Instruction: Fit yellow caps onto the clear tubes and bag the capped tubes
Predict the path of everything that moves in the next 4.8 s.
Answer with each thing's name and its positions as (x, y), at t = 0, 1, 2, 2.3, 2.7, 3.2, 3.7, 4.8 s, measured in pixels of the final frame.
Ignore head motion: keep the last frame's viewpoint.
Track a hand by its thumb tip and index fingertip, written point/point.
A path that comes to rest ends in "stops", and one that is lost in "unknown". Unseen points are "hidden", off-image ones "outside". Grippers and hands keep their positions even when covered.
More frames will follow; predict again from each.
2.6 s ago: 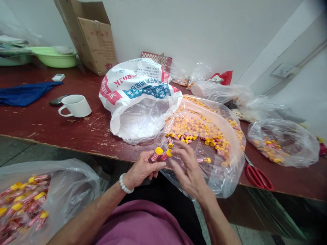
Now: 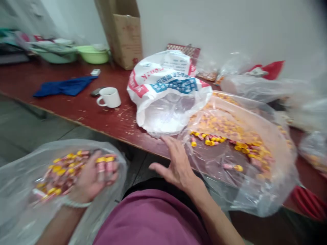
clear plastic tube: hidden hidden hidden (159, 130) (161, 140) (168, 150) (171, 155) (173, 155)
yellow cap with pink insert: hidden hidden (193, 141) (193, 141) (193, 141) (186, 146) (178, 153) (175, 152)
right hand: (155, 164)/(164, 138) (167, 126)/(166, 120) (164, 134)/(160, 123) (168, 132)/(167, 124) (171, 138)/(170, 136) (195, 138)/(196, 138) (181, 153)/(181, 144) (214, 142)/(210, 139)

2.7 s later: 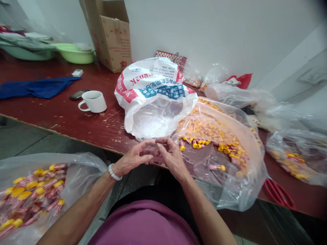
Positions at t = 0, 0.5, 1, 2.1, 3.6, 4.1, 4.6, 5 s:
clear plastic tube: (151, 148) (158, 157) (161, 163) (164, 161) (151, 166) hidden hidden hidden
yellow cap with pink insert: (182, 145) (176, 151) (169, 160) (166, 158) (152, 162) hidden hidden hidden
left hand: (155, 157)/(158, 147) (163, 163)/(164, 155) (169, 169)/(171, 163) (171, 164)/(171, 158) (167, 167)/(165, 164) unknown
right hand: (161, 145)/(160, 142) (184, 143)/(185, 143) (171, 160)/(171, 151) (201, 146)/(198, 143) (151, 179)/(153, 156) (181, 150)/(180, 143) (193, 144)/(194, 140) (198, 147)/(196, 146)

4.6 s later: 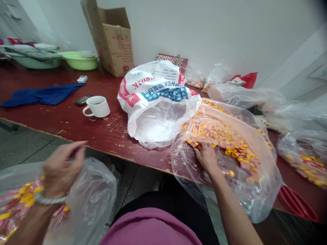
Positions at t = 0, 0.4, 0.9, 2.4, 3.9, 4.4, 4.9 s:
yellow cap with pink insert: hidden hidden (172, 159) (142, 123) hidden hidden hidden
left hand: (88, 149)/(88, 143) (149, 124)/(153, 124) (168, 166)/(174, 158) (146, 127)/(143, 125) (44, 189)/(46, 185) (154, 129)/(158, 127) (162, 127)/(161, 122)
right hand: (197, 148)/(198, 144) (203, 151)/(201, 150) (173, 158)/(171, 153) (193, 143)/(191, 143) (197, 152)/(200, 146) (193, 148)/(190, 144) (190, 149)/(190, 149)

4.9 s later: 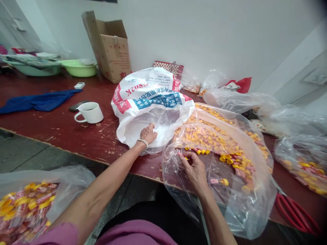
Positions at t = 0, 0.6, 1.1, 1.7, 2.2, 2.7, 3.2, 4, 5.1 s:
yellow cap with pink insert: (182, 157) (173, 154) (160, 170) (156, 134) (155, 120) (156, 124) (142, 137) (150, 181) (150, 181)
yellow cap with pink insert: hidden hidden hidden hidden hidden hidden (182, 157) (167, 181) (166, 183)
clear plastic tube: hidden hidden hidden hidden hidden hidden (153, 145) (162, 194) (164, 192)
left hand: (155, 133)/(155, 127) (156, 159)/(158, 153) (162, 177)/(162, 170) (160, 155)/(159, 165) (157, 126)/(159, 122) (155, 126)/(157, 126) (157, 141)/(154, 137) (166, 183)/(167, 188) (165, 185)/(168, 188)
right hand: (181, 156)/(182, 155) (176, 156)/(178, 152) (169, 169)/(166, 164) (182, 169)/(174, 157) (200, 154)/(195, 146) (189, 158)/(186, 155) (183, 159)/(182, 155) (172, 179)/(169, 173) (153, 203)/(170, 170)

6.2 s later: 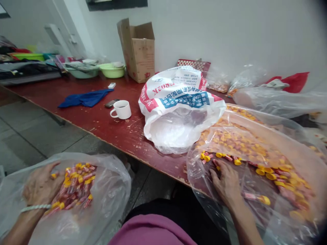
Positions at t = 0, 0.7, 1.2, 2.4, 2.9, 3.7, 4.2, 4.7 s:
clear tube with yellow cap and pink insert: hidden hidden hidden (186, 168) (164, 122) (171, 140) (185, 159) (175, 157)
yellow cap with pink insert: hidden hidden hidden hidden hidden (215, 165) (208, 170) (203, 177)
clear plastic tube: hidden hidden hidden hidden hidden (178, 146) (190, 172) (184, 169)
right hand: (213, 168)/(214, 160) (216, 168)/(211, 159) (216, 169)/(211, 160) (212, 173)/(214, 161) (206, 159)/(204, 153) (216, 163)/(211, 158) (214, 172)/(210, 166) (208, 179)/(206, 174)

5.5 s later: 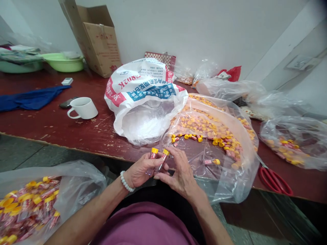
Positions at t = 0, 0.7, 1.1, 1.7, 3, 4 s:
clear tube with yellow cap and pink insert: (152, 159) (163, 164) (163, 165) (157, 160) (94, 172) hidden
yellow cap with pink insert: (163, 157) (169, 162) (169, 165) (165, 158) hidden hidden
left hand: (165, 160)/(167, 159) (174, 174)/(174, 167) (173, 175)/(174, 171) (173, 168)/(173, 163) (101, 163)/(101, 168) (13, 181)/(11, 176)
right hand: (157, 172)/(165, 149) (163, 179)/(166, 153) (165, 180)/(163, 155) (161, 174)/(173, 145) (174, 151)/(173, 143) (169, 143)/(173, 139)

